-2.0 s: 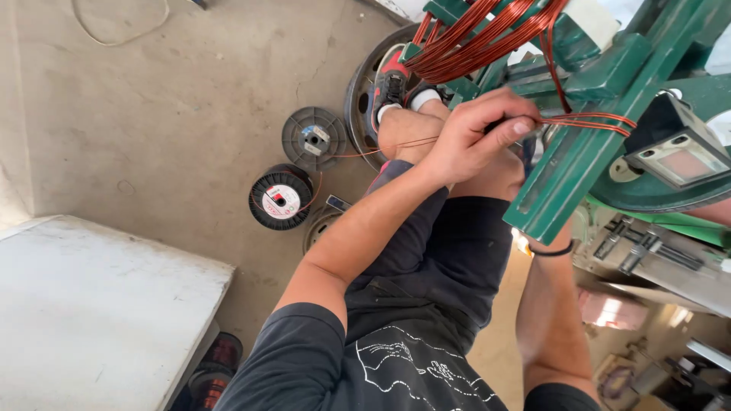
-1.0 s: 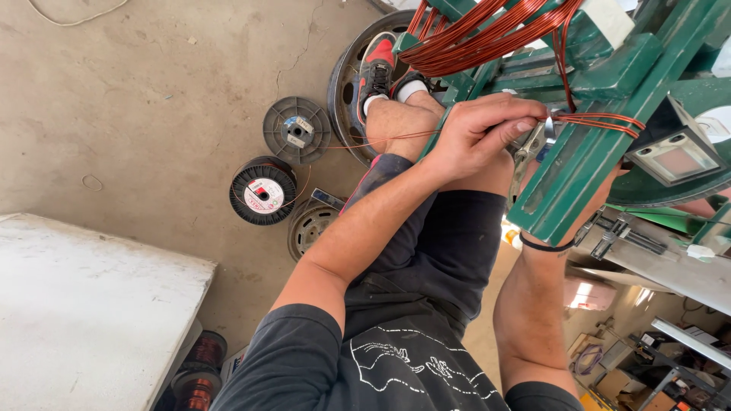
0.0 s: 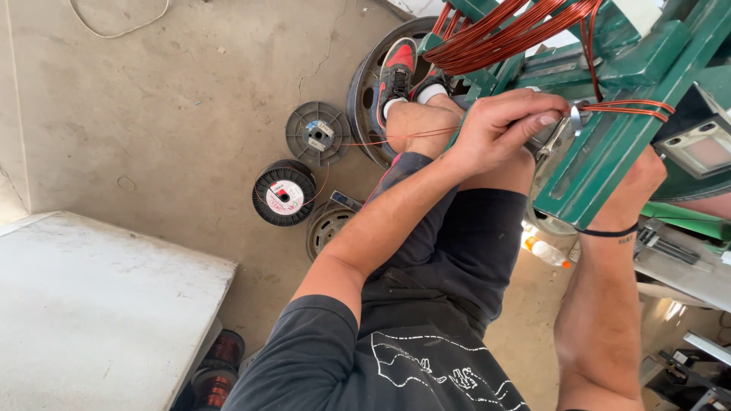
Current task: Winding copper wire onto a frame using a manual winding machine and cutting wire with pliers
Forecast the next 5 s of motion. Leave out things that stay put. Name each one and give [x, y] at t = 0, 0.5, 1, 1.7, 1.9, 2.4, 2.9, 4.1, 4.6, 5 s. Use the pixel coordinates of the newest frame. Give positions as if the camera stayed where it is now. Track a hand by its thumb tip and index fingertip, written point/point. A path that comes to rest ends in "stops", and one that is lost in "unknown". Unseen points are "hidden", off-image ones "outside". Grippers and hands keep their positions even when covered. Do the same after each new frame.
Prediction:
red and blue cutting pliers: [576, 122] [534, 158] [651, 192] hidden hidden hidden hidden hidden hidden hidden
copper wire strands: [434, 132] [512, 114] [380, 165] [393, 158] [397, 154] [426, 225] [411, 242] [453, 236] [471, 269] [498, 276]
left hand: [551, 116]/[569, 108] [501, 119]/[509, 110] [378, 162]/[382, 163] [392, 158]/[393, 155] [403, 165]/[402, 144] [426, 229]/[433, 201] [406, 239]/[402, 238] [431, 233]/[410, 246] [451, 259]/[425, 265] [475, 261]/[449, 267]
right hand: [578, 149]/[588, 156] [541, 177]/[555, 180] [628, 181]/[633, 179] [660, 121]/[659, 131] [609, 149]/[607, 157] [436, 220]/[427, 220] [413, 242]/[415, 248] [481, 247]/[473, 238] [501, 307]/[499, 284] [521, 304]/[521, 284]

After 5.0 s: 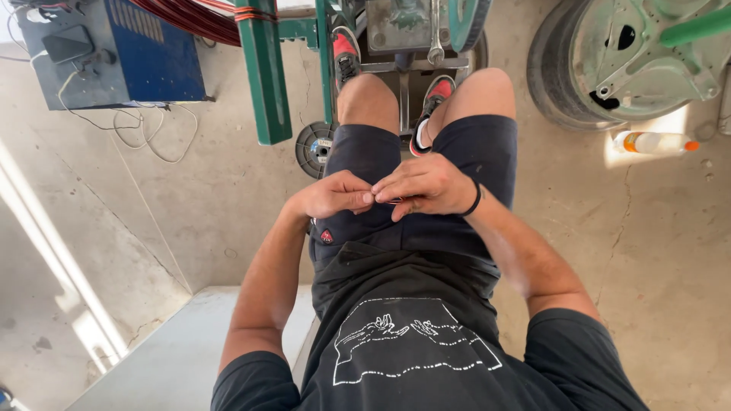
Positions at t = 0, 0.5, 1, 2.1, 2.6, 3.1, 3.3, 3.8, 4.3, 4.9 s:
copper wire strands: [383, 201] [392, 158] [407, 85] hidden hidden hidden hidden hidden hidden hidden
thin yellow string: hidden hidden hidden hidden outside outside outside outside [469, 84] [427, 100]
left hand: [374, 197]/[355, 213] [381, 162]/[377, 171] [368, 99]/[366, 94] [369, 165]/[359, 135] [373, 157]/[364, 133] [359, 182]/[338, 179] [359, 185]/[337, 184] [370, 167]/[365, 145] [437, 143]/[439, 98] [406, 104]/[411, 89]
right hand: [387, 219]/[378, 199] [394, 171]/[397, 160] [458, 66]/[465, 78] outside/[506, 6] outside outside outside outside [470, 86]/[465, 73] [419, 113]/[419, 110]

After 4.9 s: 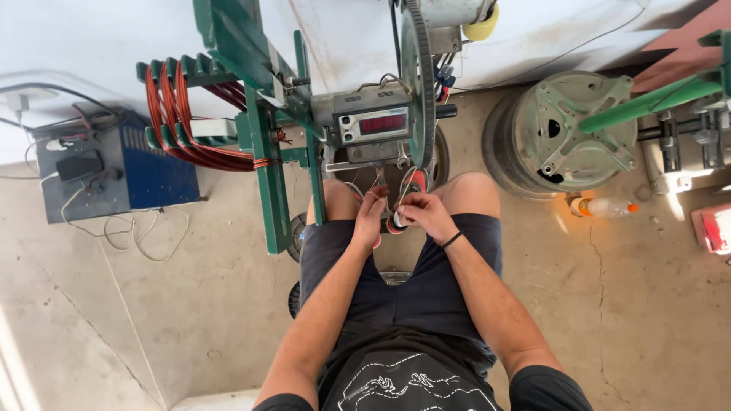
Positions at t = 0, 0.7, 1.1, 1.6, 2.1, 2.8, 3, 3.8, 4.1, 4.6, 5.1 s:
red and blue cutting pliers: [444, 78] [444, 78] [447, 82] [513, 71] [424, 212] [404, 233] [403, 233] [405, 231] [402, 222] [418, 238] [432, 229]
thin yellow string: [402, 196] [401, 197] [406, 201] [402, 202] [371, 230] [378, 238] [378, 238] [379, 237] [377, 227] [412, 199] [391, 206]
left hand: [385, 200]/[388, 188] [402, 214]/[409, 217] [401, 218]/[413, 224] [400, 217]/[412, 222] [373, 244]/[380, 221] [376, 248]/[388, 225] [376, 248]/[388, 226] [377, 249]/[389, 226] [376, 239]/[384, 220] [409, 200]/[424, 206] [395, 216]/[401, 231]
right hand: [397, 208]/[397, 206] [434, 162]/[434, 160] [446, 91]/[447, 79] [512, 83]/[529, 77] [417, 231]/[412, 222] [406, 251]/[393, 239] [404, 252]/[391, 238] [409, 247]/[398, 239] [397, 239]/[394, 229] [407, 247]/[414, 244] [429, 252]/[420, 234]

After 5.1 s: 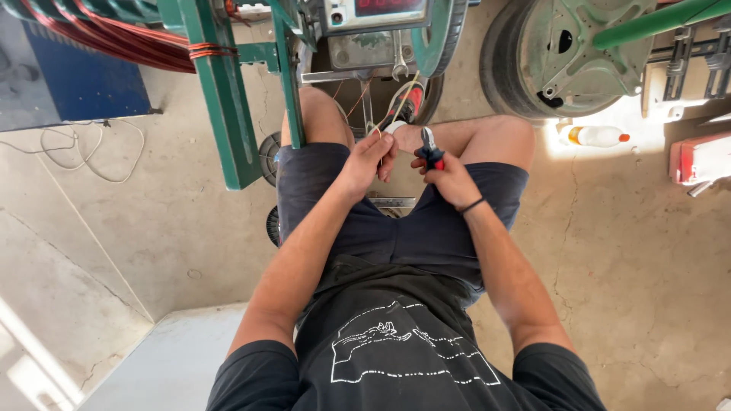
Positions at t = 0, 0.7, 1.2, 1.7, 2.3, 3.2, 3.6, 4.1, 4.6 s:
red and blue cutting pliers: [431, 153] [426, 147] [416, 161] [428, 170] [407, 177] [410, 179] [403, 186] [415, 202] [416, 212]
thin yellow string: [386, 123] [372, 144] [388, 139] [400, 152] [381, 149] [383, 151] [376, 160] [380, 168] [371, 170]
left hand: [390, 136]/[396, 153] [374, 162]/[382, 178] [389, 149]/[395, 166] [396, 156]/[405, 171] [384, 164]/[395, 178] [385, 161]/[391, 179] [380, 169]/[386, 187] [378, 183]/[384, 200] [371, 184]/[382, 203]
right hand: [424, 179]/[415, 158] [420, 173]/[405, 138] [402, 173]/[409, 182] [420, 173]/[416, 168] [403, 190]/[407, 183] [401, 183]/[403, 180] [393, 199]/[407, 209] [412, 218]/[407, 197] [412, 230]/[406, 204]

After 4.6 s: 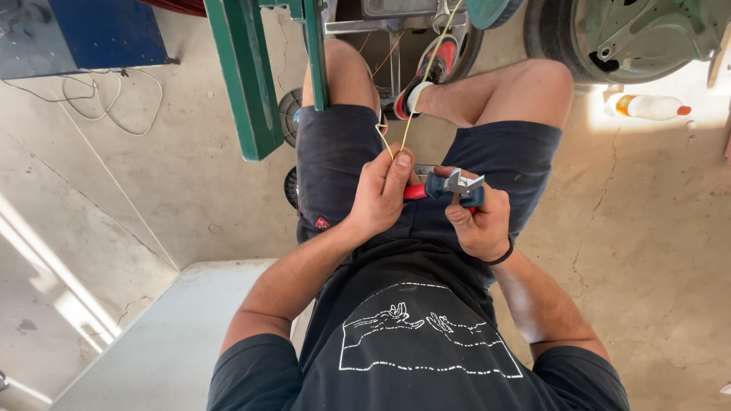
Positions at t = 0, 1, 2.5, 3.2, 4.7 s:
red and blue cutting pliers: [452, 188] [439, 179] [386, 253] [434, 206] [437, 201]
thin yellow string: [404, 138] [411, 145] [389, 161] [395, 139] [396, 148]
left hand: [403, 154]/[413, 176] [403, 158]/[415, 173] [388, 173]/[396, 195] [396, 148]/[403, 165] [399, 161]/[408, 178]
right hand: [447, 209]/[441, 178] [436, 193]/[427, 182] [383, 266]/[380, 222] [419, 209]/[409, 168] [411, 215]/[404, 170]

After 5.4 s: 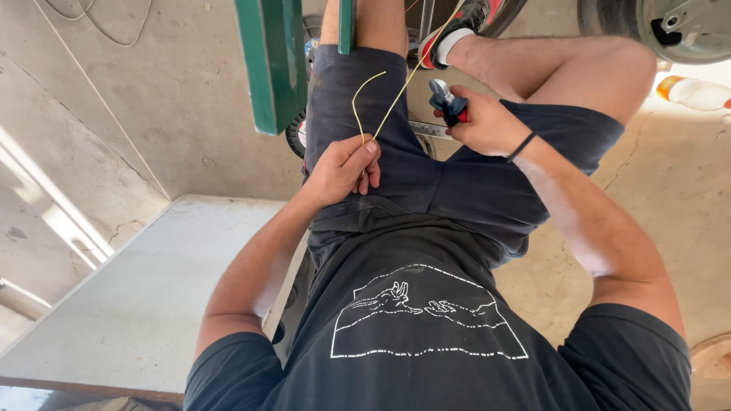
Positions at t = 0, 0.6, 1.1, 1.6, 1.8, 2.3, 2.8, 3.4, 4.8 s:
red and blue cutting pliers: [449, 104] [436, 97] [434, 94] [442, 94] [450, 93] [481, 117] [485, 116] [467, 99] [501, 43]
thin yellow string: [376, 134] [378, 131] [379, 131] [383, 130] [385, 129] [435, 48] [490, 42] [452, 42] [444, 84]
left hand: [373, 145]/[373, 167] [375, 142]/[374, 164] [376, 143]/[375, 164] [379, 142]/[375, 165] [381, 141]/[377, 163] [463, 60]/[482, 79] [504, 58]/[513, 77] [460, 55]/[466, 79] [441, 99]/[443, 115]
right hand: [443, 133]/[440, 105] [429, 122]/[421, 83] [440, 120]/[421, 100] [422, 110]/[431, 106] [426, 103]/[445, 104] [465, 128]/[483, 119] [472, 125]/[486, 91] [470, 118]/[464, 102] [499, 67]/[480, 48]

